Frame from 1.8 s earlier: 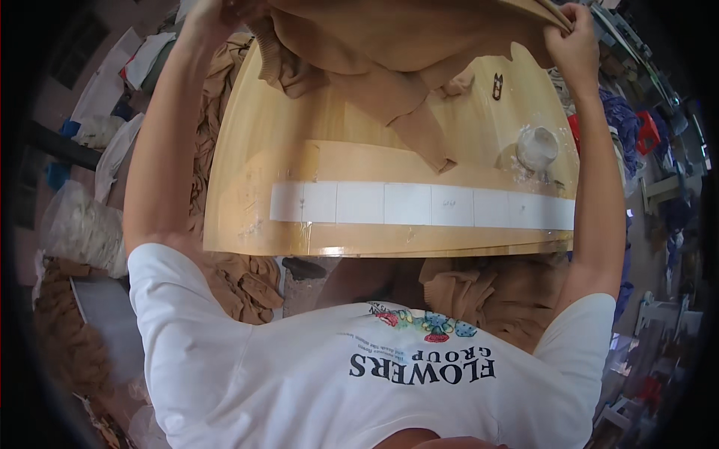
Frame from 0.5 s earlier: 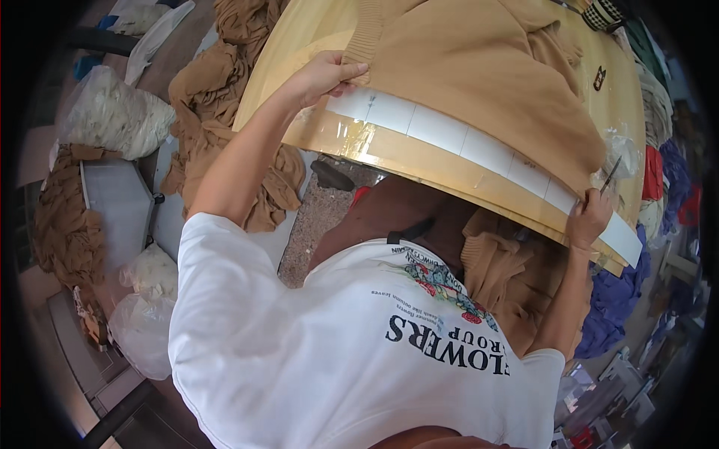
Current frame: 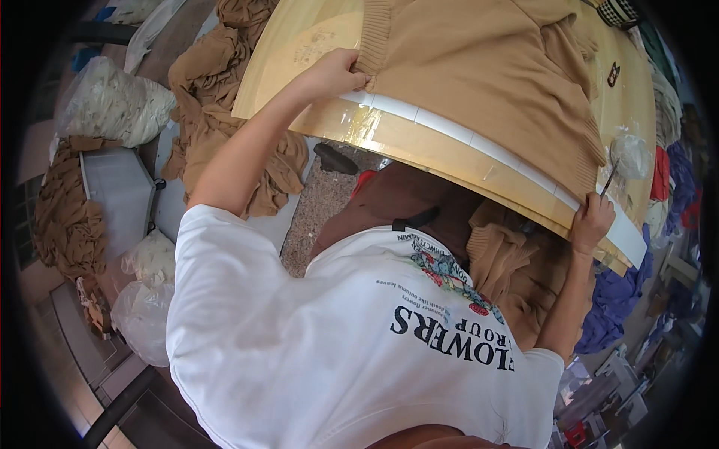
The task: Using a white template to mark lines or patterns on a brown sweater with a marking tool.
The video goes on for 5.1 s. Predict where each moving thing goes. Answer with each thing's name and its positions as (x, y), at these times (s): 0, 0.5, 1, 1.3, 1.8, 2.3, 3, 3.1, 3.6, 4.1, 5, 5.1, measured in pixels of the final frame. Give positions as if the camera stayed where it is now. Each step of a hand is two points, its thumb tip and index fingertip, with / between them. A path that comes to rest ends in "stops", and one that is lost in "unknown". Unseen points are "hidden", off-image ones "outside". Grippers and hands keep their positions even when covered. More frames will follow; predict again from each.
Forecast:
thin marking brush: (610, 178) (604, 195) (629, 234) (656, 218) (639, 158) (642, 210) (586, 193) (579, 187) (554, 155) (508, 113) (655, 157) (642, 142)
left hand: (370, 78)/(366, 76) (565, 207)/(571, 203) (574, 203)/(584, 205) (572, 208)/(580, 206) (566, 247)/(586, 213) (561, 243)/(582, 213) (576, 249)/(588, 229) (568, 206)/(582, 215) (557, 218)/(580, 204) (581, 232)/(588, 211) (575, 306)/(567, 296) (543, 351)/(545, 326)
right hand: (587, 202)/(588, 199) (588, 219)/(590, 214) (609, 225)/(623, 219) (659, 225)/(656, 217) (642, 150)/(640, 156) (652, 214)/(648, 211) (585, 190)/(588, 190) (578, 184)/(581, 185) (550, 150)/(555, 150) (498, 108)/(507, 108) (659, 155)/(663, 161) (655, 147)/(667, 152)

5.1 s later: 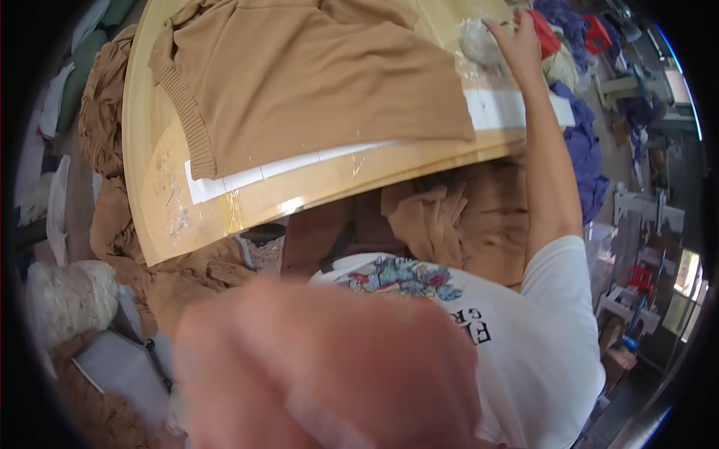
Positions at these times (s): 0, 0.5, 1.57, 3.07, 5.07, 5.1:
brown knit sweater: (427, 222) (427, 222) (534, 243) (337, 203) (328, 202) (331, 196)
left hand: (418, 350)/(418, 318) (187, 309)/(314, 49) (229, 286)/(230, 276) (289, 207)/(288, 185) (210, 168)/(203, 163) (217, 158)/(207, 147)
right hand: (504, 19)/(519, 14) (576, 209)/(579, 202) (566, 226)/(561, 221) (355, 291)/(351, 282) (469, 110)/(473, 102) (468, 112)/(473, 102)

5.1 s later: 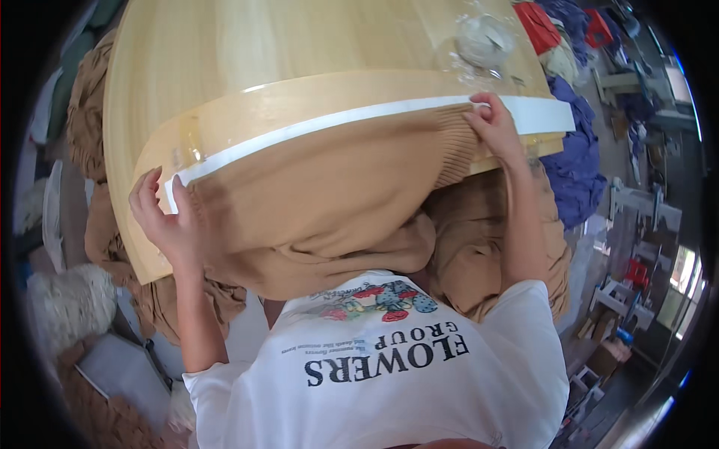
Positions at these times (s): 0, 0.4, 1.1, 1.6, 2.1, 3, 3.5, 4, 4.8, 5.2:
brown knit sweater: (320, 200) (315, 191) (315, 183) stops
thin marking brush: hidden (496, 46) (501, 48) (509, 40) (533, 48) (473, 121) (395, 124) (327, 133) (262, 150) (243, 108)
left hand: (193, 179)/(182, 168) (465, 162)/(474, 130) (477, 170)/(474, 130) (480, 170)/(484, 131) (483, 172)/(487, 134) (483, 167)/(482, 131) (464, 146)/(481, 121) (489, 165)/(487, 127) (496, 165)/(494, 127) (493, 148)/(488, 113)
right hand: (469, 115)/(475, 104) (480, 124)/(487, 111) (501, 55)/(503, 40) (513, 33)/(513, 35) (570, 48)/(558, 47) (480, 126)/(487, 120) (395, 129)/(400, 119) (321, 141)/(322, 131) (251, 163)/(249, 155) (233, 121)/(234, 109)

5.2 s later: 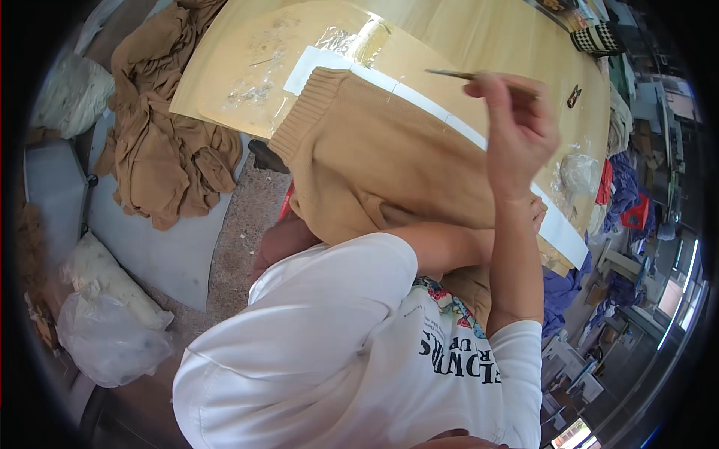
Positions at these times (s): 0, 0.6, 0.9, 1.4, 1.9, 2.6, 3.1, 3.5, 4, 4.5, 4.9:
brown knit sweater: (382, 163) (410, 152) (432, 177) (486, 115) (462, 156) (460, 151) (611, 15) (487, 39) (476, 78) (459, 92) (463, 94)
thin marking brush: (477, 79) (399, 138) (337, 101) hidden (609, 151) (634, 238) hidden (567, 151) (561, 197) (553, 198) (552, 199)
left hand: (530, 235)/(543, 210) (296, 166)/(302, 153) (314, 205)/(309, 200) (422, 229)/(395, 228) (544, 81)/(544, 99) (466, 173)/(478, 145) unknown
right hand: (484, 83)/(491, 79) (363, 211)/(363, 185) (341, 189)/(336, 172) unknown

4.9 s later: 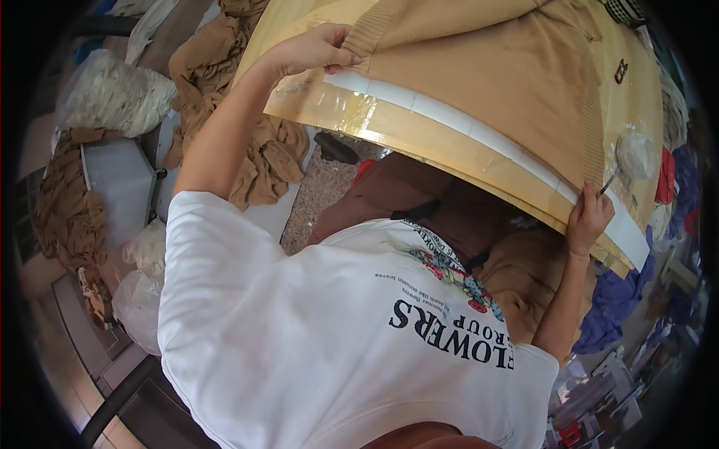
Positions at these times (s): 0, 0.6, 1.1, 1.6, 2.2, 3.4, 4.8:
brown knit sweater: (500, 70) (479, 71) (476, 63) (482, 52) (485, 67) stops
thin marking brush: (608, 184) (604, 181) (615, 222) (650, 223) (646, 155) (592, 191) (482, 86)
left hand: (360, 61)/(365, 54) (574, 194)/(579, 191) (559, 184)/(582, 199) (567, 201)/(583, 200) (570, 239)/(589, 209) (571, 227)/(585, 207) (580, 228)/(583, 211)
right hand: (585, 196)/(588, 182) (583, 205)/(588, 190) (595, 220)/(609, 208) (658, 230)/(657, 211) (661, 155)/(655, 157) (591, 190)/(595, 190) (479, 86)/(485, 83)

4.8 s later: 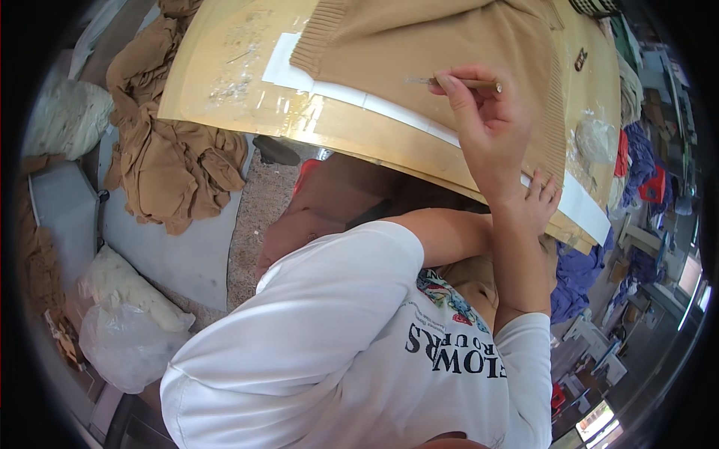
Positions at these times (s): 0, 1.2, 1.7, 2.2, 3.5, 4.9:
brown knit sweater: (433, 51) (433, 51) (489, 42) (179, 6) hidden hidden
brown knit sweater: hidden hidden hidden hidden (488, 317) (481, 338)
thin marking brush: (455, 82) (529, 40) hidden hidden hidden hidden
left hand: (540, 215)/(542, 199) (546, 186)/(550, 169) outside (290, 34)/(301, 39) (509, 303)/(505, 303) (247, 184)/(266, 178)
right hand: (452, 82)/(458, 79) (509, 31)/(511, 30) (610, 148)/(643, 144) (580, 315)/(587, 313) (469, 335)/(491, 324) (557, 389)/(561, 380)

